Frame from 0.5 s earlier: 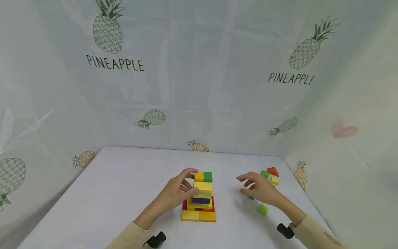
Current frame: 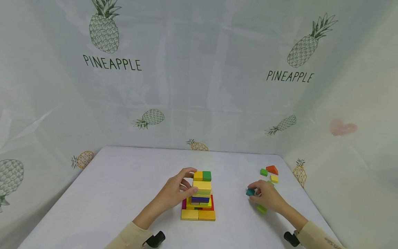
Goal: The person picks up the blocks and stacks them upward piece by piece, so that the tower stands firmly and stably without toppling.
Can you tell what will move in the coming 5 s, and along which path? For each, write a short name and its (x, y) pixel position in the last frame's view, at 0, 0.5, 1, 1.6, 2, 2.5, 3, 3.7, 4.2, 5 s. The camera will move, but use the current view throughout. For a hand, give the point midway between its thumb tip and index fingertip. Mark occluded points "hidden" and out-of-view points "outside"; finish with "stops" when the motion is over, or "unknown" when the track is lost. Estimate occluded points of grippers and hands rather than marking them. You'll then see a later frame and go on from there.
teal square block: (251, 192) (250, 193) (249, 194) (226, 182) (211, 184) (208, 185) (205, 184) (200, 184) stops
right hand: (251, 196) (252, 196) (251, 198) (228, 187) (211, 189) (210, 190) (208, 192) (202, 190) (202, 190) (225, 185)

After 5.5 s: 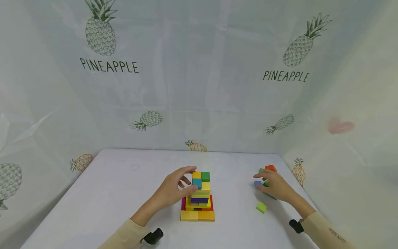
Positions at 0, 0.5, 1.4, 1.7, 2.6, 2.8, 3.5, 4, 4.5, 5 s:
light blue square block: (258, 183) (258, 184) (252, 181) (230, 178) (208, 184) stops
right hand: (258, 186) (260, 187) (254, 185) (233, 183) (210, 191) (210, 190) (207, 189) (207, 189) (209, 188) (248, 174)

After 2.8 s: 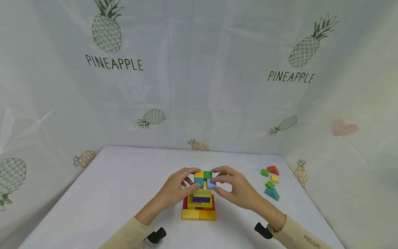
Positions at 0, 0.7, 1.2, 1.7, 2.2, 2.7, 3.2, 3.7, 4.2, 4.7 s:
green square block: (265, 172) (265, 172) (265, 172) (265, 172) (265, 172) (265, 172) (262, 173) (252, 171) (219, 165) (203, 172)
right hand: (213, 189) (210, 189) (210, 189) (212, 187) (251, 175) (264, 172) (265, 176) (254, 173) (221, 169) (205, 174)

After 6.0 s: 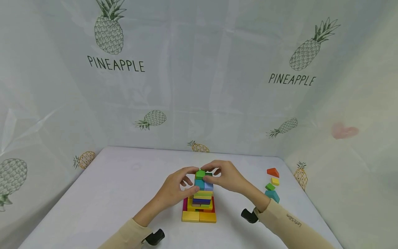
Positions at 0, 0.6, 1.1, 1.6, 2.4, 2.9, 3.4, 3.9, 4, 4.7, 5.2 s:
yellow square block: (275, 181) (275, 181) (275, 181) (275, 181) (275, 181) (269, 173) (230, 169) (212, 174) stops
right hand: (203, 177) (202, 177) (219, 171) (265, 174) (279, 184) (271, 178) (231, 174) (211, 179) stops

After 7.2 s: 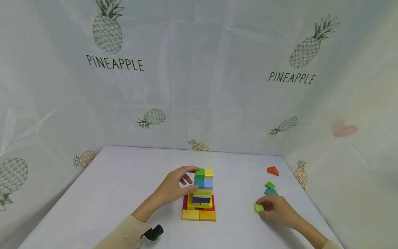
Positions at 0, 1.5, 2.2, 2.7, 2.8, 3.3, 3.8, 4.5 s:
lime green square block: (259, 207) (210, 183) (203, 181) stops
right hand: (260, 213) (215, 190) (207, 189) (204, 187) (204, 187) (223, 182) (272, 182) (276, 188)

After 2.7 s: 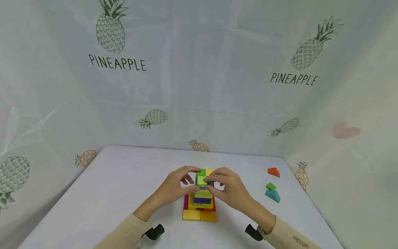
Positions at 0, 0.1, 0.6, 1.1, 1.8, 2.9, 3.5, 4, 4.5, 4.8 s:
green square block: (271, 186) (271, 186) (271, 186) (271, 186) (272, 186) (248, 177) (219, 182) (214, 182) stops
right hand: (206, 188) (206, 188) (224, 183) (273, 183) (277, 189) (251, 180) (220, 186) (216, 187) stops

